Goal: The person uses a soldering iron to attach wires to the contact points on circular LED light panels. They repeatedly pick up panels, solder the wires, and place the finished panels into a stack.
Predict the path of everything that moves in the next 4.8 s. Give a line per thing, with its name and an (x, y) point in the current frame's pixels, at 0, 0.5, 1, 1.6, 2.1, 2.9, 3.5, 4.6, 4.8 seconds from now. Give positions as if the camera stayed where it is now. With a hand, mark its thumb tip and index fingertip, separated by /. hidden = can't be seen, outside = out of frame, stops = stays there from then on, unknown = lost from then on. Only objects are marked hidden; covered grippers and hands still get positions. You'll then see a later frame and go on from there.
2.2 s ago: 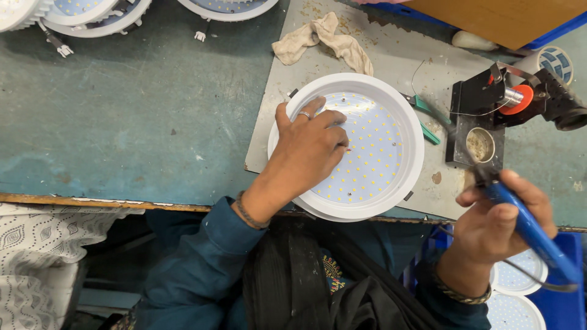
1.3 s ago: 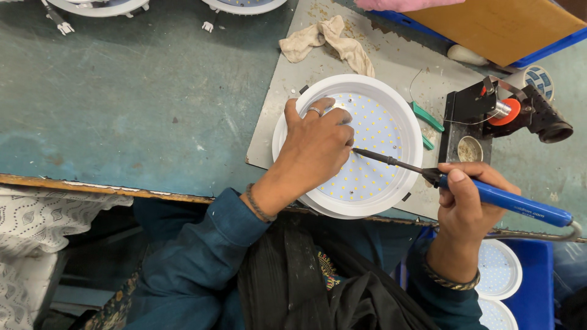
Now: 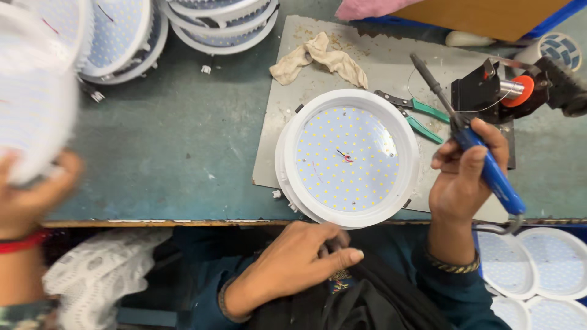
blue soldering iron: (470, 142) (461, 115) (427, 147) (419, 145) (414, 145) (421, 158) (429, 158) (445, 174) (442, 172)
round white LED panel: (350, 158) (350, 158) (344, 163) (331, 151) (330, 149) (338, 156) (343, 156) stops
left hand: (358, 255)/(345, 229) (378, 244)/(363, 215) (324, 141)/(323, 105) (351, 164)/(346, 166) (349, 161)/(351, 155) (353, 161)/(349, 161) (348, 165)/(344, 166) (331, 161)/(325, 160) (331, 161)/(325, 159)
right hand: (483, 154)/(474, 131) (457, 130)/(458, 102) (415, 168)/(429, 136) (391, 173)/(418, 142) (386, 166)/(411, 139) (393, 175)/(417, 158) (397, 178)/(427, 159) (451, 169)/(446, 163) (444, 167)/(437, 163)

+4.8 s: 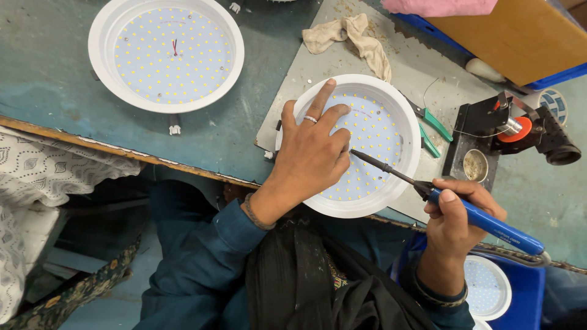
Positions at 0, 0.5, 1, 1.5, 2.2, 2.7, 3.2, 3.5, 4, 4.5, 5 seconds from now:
blue soldering iron: (443, 197) (444, 198) (449, 195) (456, 200) (447, 202) (456, 197) (461, 193) (475, 177) (472, 193) (452, 194) (408, 166)
round white LED panel: (349, 147) (349, 146) (353, 144) (356, 144) (357, 144) (355, 144) (353, 140) (361, 138) hidden hidden hidden
round white LED panel: hidden hidden hidden hidden hidden hidden hidden hidden (339, 141) (339, 141) (344, 152)
left hand: (343, 151)/(338, 147) (345, 153)/(340, 148) (347, 153)/(342, 149) (351, 153)/(347, 147) (351, 150)/(346, 145) (349, 151)/(344, 147) (344, 149)/(340, 145) (334, 95)/(323, 72) outside outside (344, 153)/(351, 148)
right hand: (449, 193)/(440, 188) (450, 193)/(443, 189) (451, 189)/(444, 184) (460, 194)/(452, 188) (443, 194)/(441, 186) (461, 192)/(451, 185) (476, 192)/(463, 185) (488, 201)/(482, 173) (480, 214)/(476, 187) (455, 213)/(452, 187) (376, 185)/(409, 162)

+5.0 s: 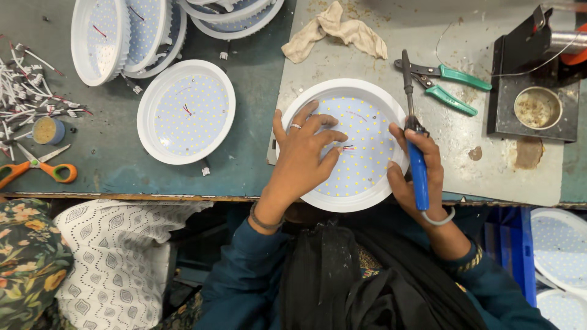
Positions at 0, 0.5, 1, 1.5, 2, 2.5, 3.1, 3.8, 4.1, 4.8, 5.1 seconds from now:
blue soldering iron: (414, 136) (410, 126) (406, 124) (404, 123) (402, 123) (402, 121) (401, 120) (403, 120) (403, 120) (451, 142) (453, 165)
left hand: (335, 150)/(342, 142) (337, 146)/(338, 143) (333, 147)/(334, 143) (334, 154)/(342, 149) (339, 151)/(335, 147) (324, 151)/(333, 147) (336, 155)/(337, 145) (335, 153)/(330, 153) (334, 151)/(330, 152) (329, 151)/(328, 151) (328, 149)/(327, 149)
right hand: (390, 165)/(407, 133) (392, 157)/(404, 125) (391, 158)/(398, 124) (390, 157)/(396, 123) (388, 156)/(394, 121) (387, 153)/(393, 118) (389, 155)/(394, 121) (389, 155)/(394, 121) (389, 154)/(396, 120) (456, 174)/(459, 127) (463, 161)/(454, 152)

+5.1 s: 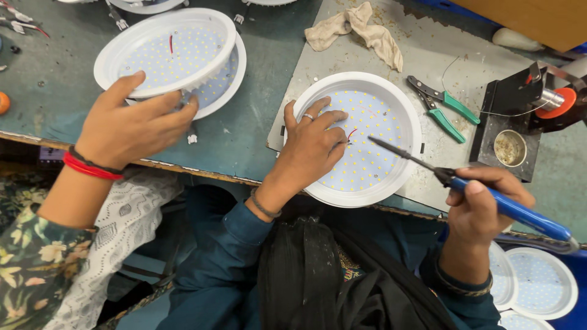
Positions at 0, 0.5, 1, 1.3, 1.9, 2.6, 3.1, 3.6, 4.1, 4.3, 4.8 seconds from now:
blue soldering iron: (463, 185) (445, 178) (456, 178) (448, 176) (454, 176) (473, 138) (438, 134) (460, 153) (452, 152) stops
round white LED panel: (353, 139) (354, 139) (352, 139) (350, 138) (349, 139) (360, 148) (359, 180) (381, 166) stops
left hand: (342, 145)/(341, 145) (343, 146)/(342, 143) (343, 145)/(341, 142) (343, 144)/(340, 140) (342, 144)/(340, 141) (350, 230)/(339, 202) (320, 136)/(335, 104) (382, 143)/(394, 134) (374, 173)/(379, 167) (368, 170)/(373, 168) (375, 174)/(375, 169)
right hand: (476, 184)/(464, 174) (447, 170)/(438, 166) (456, 173)/(447, 169) (450, 170)/(440, 169) (465, 172)/(453, 169) (491, 156)/(474, 128) (406, 165)/(436, 131) (421, 175)/(463, 150) (418, 177)/(455, 152) stops

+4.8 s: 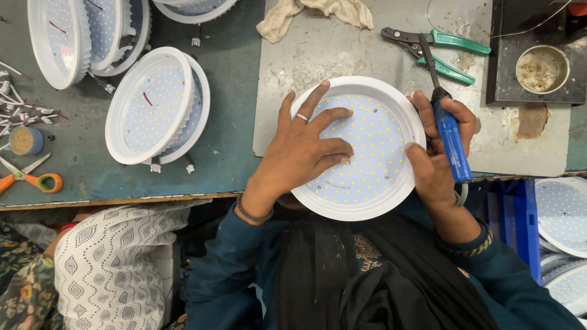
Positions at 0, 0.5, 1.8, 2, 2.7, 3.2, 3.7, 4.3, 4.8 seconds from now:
blue soldering iron: (444, 110) (446, 110) (505, 173) (480, 177) (460, 172) (467, 168) (467, 168) (453, 168) (468, 165)
round white LED panel: (354, 148) (354, 148) (350, 155) (348, 154) (345, 156) stops
left hand: (346, 164)/(346, 158) (350, 156)/(344, 153) (342, 160)/(336, 159) (341, 159)/(335, 158) (336, 164)/(331, 164) (336, 166)/(331, 165) (337, 164)/(329, 158) stops
right hand: (411, 148)/(443, 110) (413, 148)/(445, 111) (526, 177)/(537, 161) (498, 172)/(505, 165) (460, 164)/(453, 161) (474, 161)/(488, 153) (475, 161)/(473, 160) (453, 160)/(447, 156) (476, 157)/(484, 152)

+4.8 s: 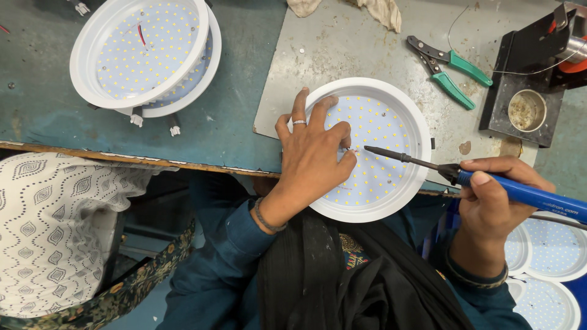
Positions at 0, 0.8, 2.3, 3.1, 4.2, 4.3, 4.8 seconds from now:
blue soldering iron: (473, 179) (464, 127) (473, 122) (449, 129) (410, 118) (416, 126) (411, 133)
round white LED panel: (359, 149) (361, 108) outside hidden hidden hidden hidden
round white LED panel: hidden hidden (367, 123) (358, 131) (330, 140) (336, 143) (335, 146)
left hand: (348, 156)/(342, 150) (306, 70)/(293, 52) outside outside (279, 162)/(298, 158) (305, 166)/(312, 159) (331, 175)/(333, 155)
right hand: (486, 173)/(488, 169) (440, 164)/(460, 131) (446, 156)/(458, 133) (412, 149)/(440, 136) (388, 150)/(401, 116) (394, 156)/(409, 125) (391, 163)/(404, 138)

